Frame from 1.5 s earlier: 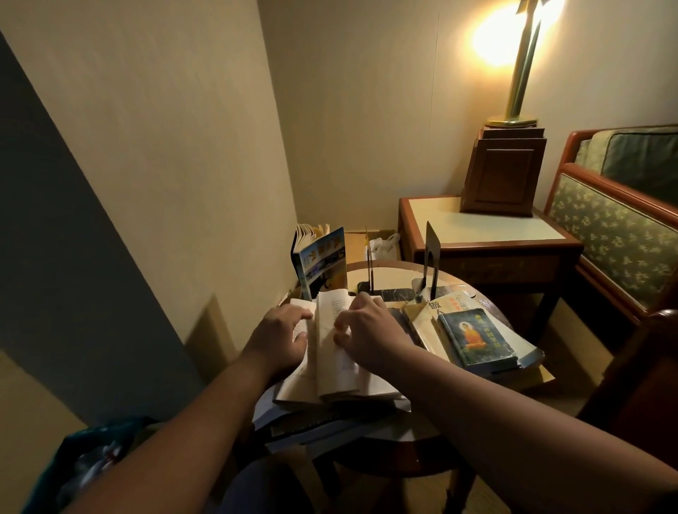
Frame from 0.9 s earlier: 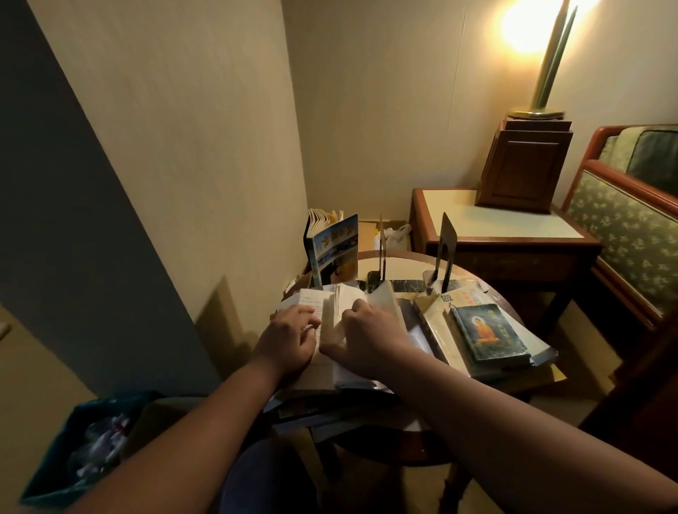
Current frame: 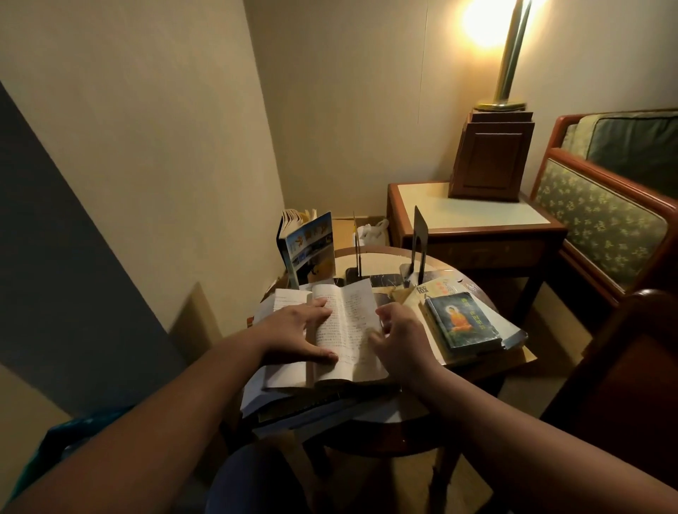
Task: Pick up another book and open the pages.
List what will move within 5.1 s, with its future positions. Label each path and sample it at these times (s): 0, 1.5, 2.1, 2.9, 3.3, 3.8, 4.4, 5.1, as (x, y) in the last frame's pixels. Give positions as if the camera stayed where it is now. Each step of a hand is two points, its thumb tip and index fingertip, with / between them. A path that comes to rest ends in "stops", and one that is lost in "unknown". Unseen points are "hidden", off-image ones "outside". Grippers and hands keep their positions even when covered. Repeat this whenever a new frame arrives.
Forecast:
left hand: (338, 355)/(331, 307) (342, 364)/(338, 314) (338, 358)/(335, 312) (318, 355)/(295, 316) (271, 309)/(275, 295) (323, 323)/(326, 312) (310, 323)/(315, 310) (291, 340)/(297, 330)
right hand: (372, 330)/(376, 309) (348, 368)/(352, 359) (345, 325)/(348, 318) (333, 336)/(341, 307) (333, 335)/(343, 307) (335, 305)/(341, 288) (334, 324)/(327, 313) (299, 354)/(322, 316)

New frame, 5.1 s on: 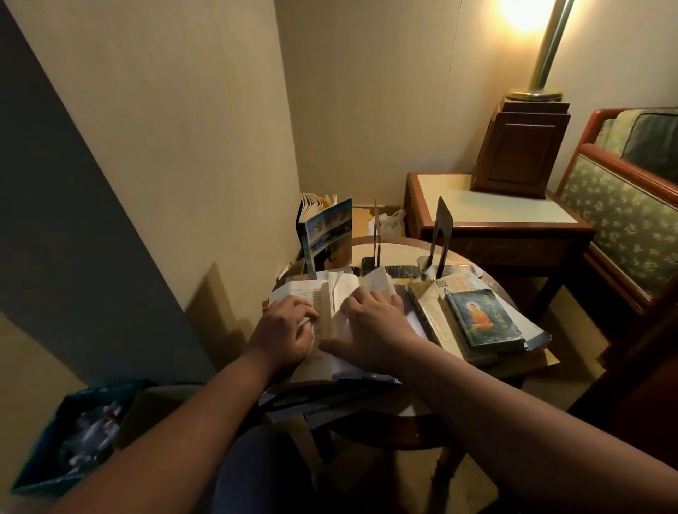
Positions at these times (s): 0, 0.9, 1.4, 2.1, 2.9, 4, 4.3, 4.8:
thick gray paperback book: (329, 331) (341, 327) (343, 327) (345, 328) (345, 331) (333, 333) stops
left hand: (308, 326)/(315, 317) (353, 334)/(354, 305) (358, 357)/(354, 305) (364, 360)/(360, 308) (363, 361)/(359, 308) (314, 321)/(285, 293) (311, 324)/(278, 299) (303, 320)/(267, 308)
right hand: (318, 342)/(341, 304) (395, 323)/(399, 304) (399, 360)/(379, 329) (367, 324)/(373, 305) (372, 368)/(378, 333) (350, 322)/(366, 295) (349, 328)/(362, 295) (345, 333)/(355, 295)

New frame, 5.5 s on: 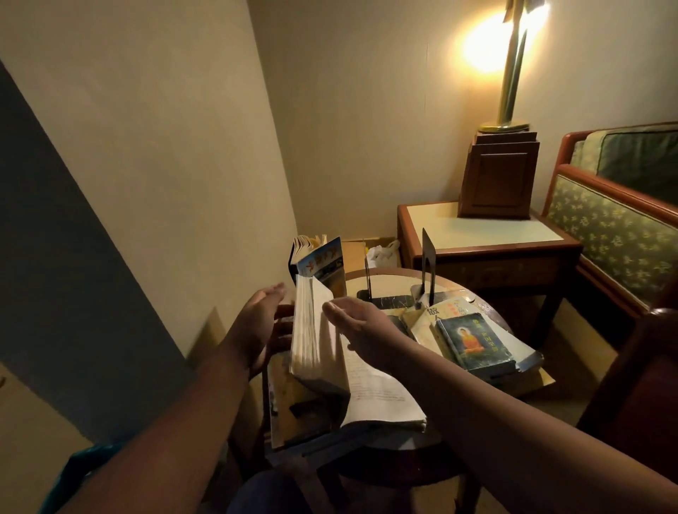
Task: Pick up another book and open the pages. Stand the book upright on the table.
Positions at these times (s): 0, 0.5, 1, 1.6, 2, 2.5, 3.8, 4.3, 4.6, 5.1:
thick gray paperback book: (339, 362) (370, 361) (330, 367) (324, 363) (316, 367) (312, 368) (315, 249) (321, 276) stops
small dark book with Buddha cover: (475, 342) (475, 342) (475, 342) (475, 342) (475, 342) (475, 342) (475, 342) (475, 342) (475, 342) (465, 331)
left hand: (284, 286)/(292, 291) (360, 349)/(357, 321) (314, 351)/(300, 328) (302, 361)/(289, 336) (303, 350)/(299, 324) (300, 355)/(295, 324) (301, 231)/(305, 207) (308, 259)/(311, 237) (307, 263)/(310, 245) (310, 274)/(319, 242)
right hand: (322, 307)/(324, 309) (373, 332)/(369, 305) (342, 342)/(331, 316) (308, 383)/(316, 343) (312, 383)/(309, 341) (316, 383)/(308, 341) (419, 348)/(422, 319) (416, 350)/(423, 320) (416, 349)/(423, 319) (439, 345)/(429, 305)

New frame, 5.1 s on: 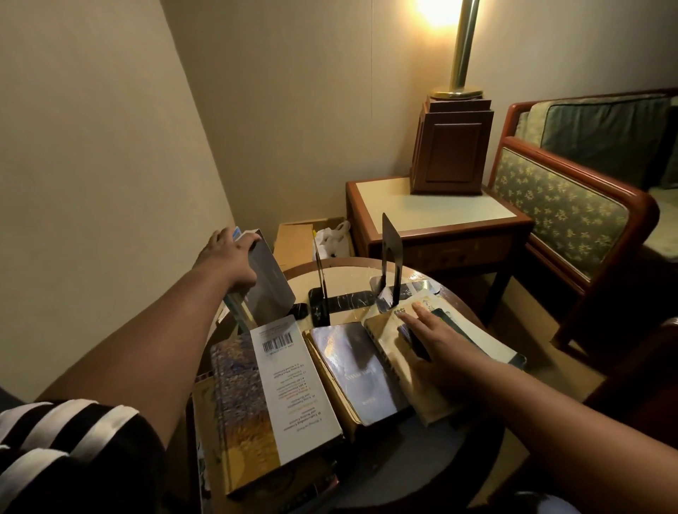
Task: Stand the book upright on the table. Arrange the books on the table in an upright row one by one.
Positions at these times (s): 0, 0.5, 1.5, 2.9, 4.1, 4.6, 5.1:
thick gray paperback book: (266, 284) (270, 284) (260, 281) (261, 266) (266, 268) stops
small dark book with Buddha cover: (436, 334) (416, 343) (289, 279) (267, 302) stops
small white book with colorful cover picture: hidden hidden hidden (429, 320) (432, 358) (427, 330) (415, 307)
right hand: (413, 359)/(397, 310) (419, 370)/(408, 333) (294, 256)/(284, 255) (281, 311)/(278, 294) (406, 371)/(401, 335) (405, 306)/(403, 297) (422, 277)/(419, 260)

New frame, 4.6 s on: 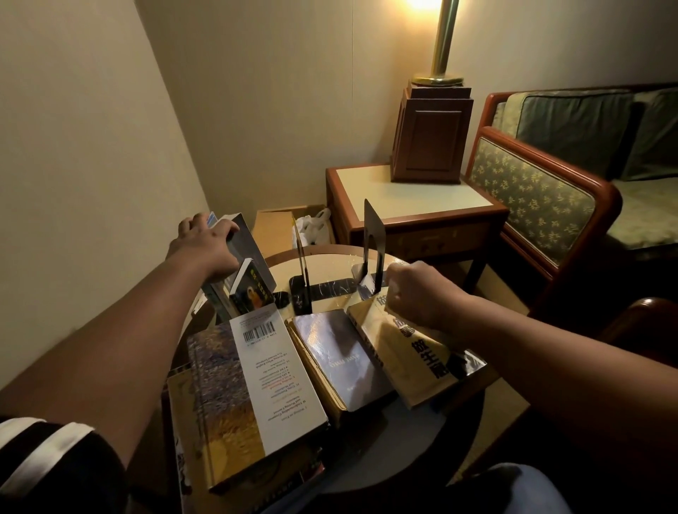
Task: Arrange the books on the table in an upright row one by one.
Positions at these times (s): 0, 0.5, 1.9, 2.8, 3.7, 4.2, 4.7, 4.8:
small white book with colorful cover picture: (411, 316) (400, 293) (255, 277) stops
cream-yellow paperback with Chinese title: (409, 348) (409, 348) (409, 348) (409, 348) (407, 325) (407, 332) (434, 270) (424, 266)
right hand: (389, 292)/(387, 283) (406, 263)/(403, 245) (249, 275)/(242, 266) (287, 276)/(284, 275) (384, 353)/(364, 311) (388, 308)/(370, 286) (424, 228)/(418, 203) (427, 219)/(426, 194)

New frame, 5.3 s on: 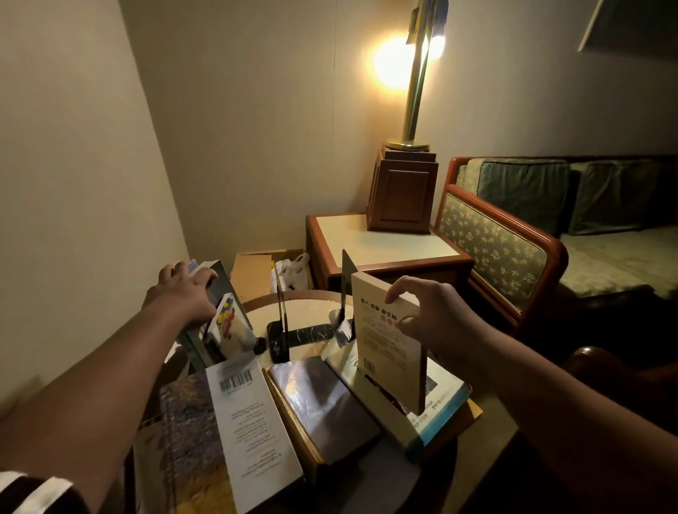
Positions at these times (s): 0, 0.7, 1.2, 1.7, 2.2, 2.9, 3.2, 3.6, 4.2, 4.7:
cream-yellow paperback with Chinese title: (389, 339) (313, 269) (250, 267) (232, 314) (225, 302) (220, 300) (223, 299) (225, 301) (227, 309) (232, 308)
left hand: (212, 308)/(213, 274) (214, 306)/(217, 272) (219, 295)/(217, 273) (213, 294)/(220, 271) (224, 284)/(219, 262) (233, 318)/(221, 263) (234, 320)/(225, 259) (234, 323)/(225, 260) (240, 311)/(226, 261) (238, 314)/(234, 260)
right hand: (398, 319)/(385, 297) (333, 251)/(325, 206) (265, 260)/(265, 217) (228, 291)/(233, 272) (232, 303)/(233, 320) (222, 300)/(217, 313) (222, 295)/(220, 311) (234, 320)/(232, 327) (342, 384)/(346, 354) (351, 397)/(348, 356)

